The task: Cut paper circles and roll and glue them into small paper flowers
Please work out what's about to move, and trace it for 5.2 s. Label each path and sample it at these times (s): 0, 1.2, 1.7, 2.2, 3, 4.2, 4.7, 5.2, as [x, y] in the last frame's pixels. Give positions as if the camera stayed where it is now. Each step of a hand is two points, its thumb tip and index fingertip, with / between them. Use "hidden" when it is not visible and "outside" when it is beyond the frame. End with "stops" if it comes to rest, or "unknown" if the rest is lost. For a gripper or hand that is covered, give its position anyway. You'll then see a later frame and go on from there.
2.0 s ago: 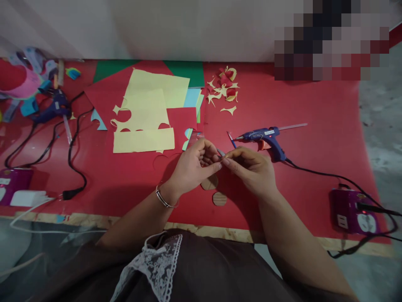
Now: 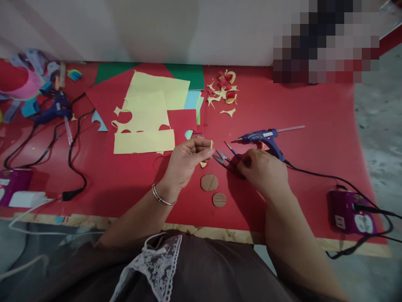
thin blue paintbrush: [237, 155] [254, 145] [256, 146] [255, 148] [256, 152] [258, 161] [259, 162] [259, 159]
small rolled yellow paper strip: [212, 144] [223, 157] [220, 166] [219, 169] [222, 159] [219, 164] [218, 164] [218, 157]
left hand: [216, 150]/[211, 145] [229, 162]/[223, 155] [228, 156]/[219, 162] [226, 159]/[231, 157] [224, 164]/[221, 157] [223, 167]/[222, 155] [222, 165]/[223, 149] [224, 161]/[216, 134]
right hand: [241, 161]/[244, 162] [247, 145]/[250, 144] [242, 148]/[245, 148] [243, 149]/[245, 151] [238, 155]/[237, 158] [235, 161]/[236, 168] [237, 162]/[237, 168] [241, 157]/[241, 164]

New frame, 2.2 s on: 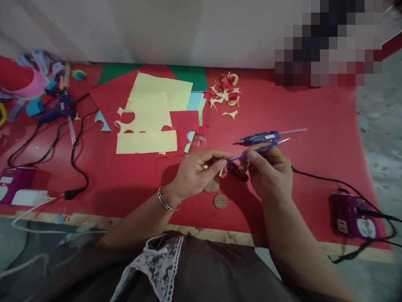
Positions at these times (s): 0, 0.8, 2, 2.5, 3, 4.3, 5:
thin blue paintbrush: [259, 150] [260, 154] [261, 164] [263, 165] [263, 161] [232, 168] [222, 179]
small rolled yellow paper strip: [222, 170] [224, 160] [222, 165] [221, 166] [221, 159] [212, 148] [226, 161]
left hand: [229, 161]/[233, 158] [227, 166]/[224, 158] [226, 169]/[224, 157] [225, 167]/[225, 151] [227, 163]/[219, 135] [213, 148]/[210, 146] [226, 164]/[225, 160]
right hand: [246, 151]/[248, 153] [241, 157]/[240, 160] [237, 163]/[239, 170] [240, 164]/[240, 170] [244, 159]/[244, 166] [232, 165]/[229, 165] [230, 164]/[225, 162]

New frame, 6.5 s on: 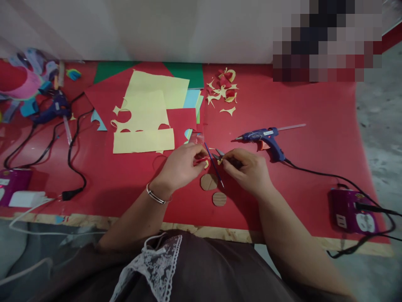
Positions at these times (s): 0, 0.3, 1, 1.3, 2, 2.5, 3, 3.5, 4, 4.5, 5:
red and yellow paper petals: [205, 163] [204, 163] [216, 156] [216, 156] [221, 163] [219, 166] [218, 167] [216, 167] stops
left hand: [205, 161]/[206, 159] [204, 162]/[203, 162] [220, 156]/[210, 153] [220, 157]/[207, 151] [222, 163]/[215, 158] [219, 164]/[215, 162] [218, 168]/[214, 162] [214, 165]/[220, 163] [219, 163]/[223, 151] [217, 167]/[217, 161] [214, 161]/[214, 159]

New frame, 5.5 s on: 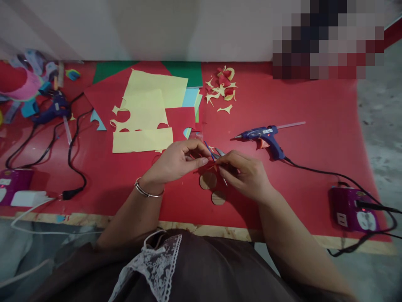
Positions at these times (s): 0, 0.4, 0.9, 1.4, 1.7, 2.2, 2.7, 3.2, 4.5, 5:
red and yellow paper petals: [213, 164] [214, 166] [214, 166] [210, 177] [209, 177] [216, 163] [215, 162] [216, 163] [217, 161] [216, 158]
left hand: [213, 160]/[211, 158] [214, 165]/[213, 163] [213, 163]/[210, 165] [211, 175]/[206, 174] [213, 173]/[208, 173] [209, 155]/[205, 156] [211, 166]/[213, 162] [213, 167]/[211, 164] [212, 164]/[215, 162] [218, 163]/[213, 160]
right hand: [219, 167]/[216, 168] [220, 167]/[217, 167] [221, 166]/[217, 167] [216, 176]/[209, 172] [215, 177]/[208, 174] [224, 165]/[220, 162] [223, 164]/[220, 162] [222, 164]/[219, 163] stops

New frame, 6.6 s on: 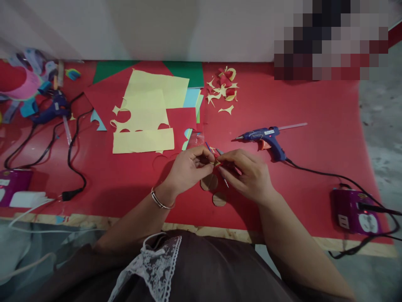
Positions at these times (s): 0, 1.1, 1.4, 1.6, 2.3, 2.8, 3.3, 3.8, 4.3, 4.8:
left hand: [215, 166]/[213, 164] [215, 168]/[209, 162] [216, 166]/[208, 160] [216, 164]/[209, 155] [215, 161]/[211, 152] [213, 163]/[214, 150] [212, 164]/[215, 146] [213, 162]/[218, 150] stops
right hand: [220, 166]/[216, 162] [222, 167]/[215, 167] [222, 168]/[216, 165] [219, 170]/[216, 162] [216, 170]/[215, 162] [216, 169]/[214, 163] [219, 166]/[213, 161] [220, 165]/[214, 162] [218, 169]/[213, 161] [214, 172]/[212, 162]

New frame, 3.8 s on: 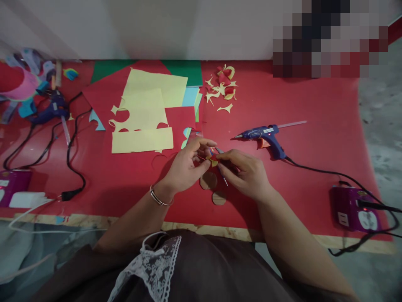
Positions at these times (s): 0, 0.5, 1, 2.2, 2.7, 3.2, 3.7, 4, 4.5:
left hand: [212, 161]/[217, 148] [215, 160]/[214, 147] [212, 159]/[215, 147] [217, 160]/[213, 145] [217, 159]/[213, 149] [217, 160]/[213, 153] [216, 167]/[214, 160] [214, 166]/[212, 161] [212, 165]/[211, 164]
right hand: [220, 164]/[213, 161] [217, 168]/[212, 160] [213, 171]/[211, 160] [217, 166]/[213, 160] [218, 166]/[215, 165] [222, 163]/[218, 165] stops

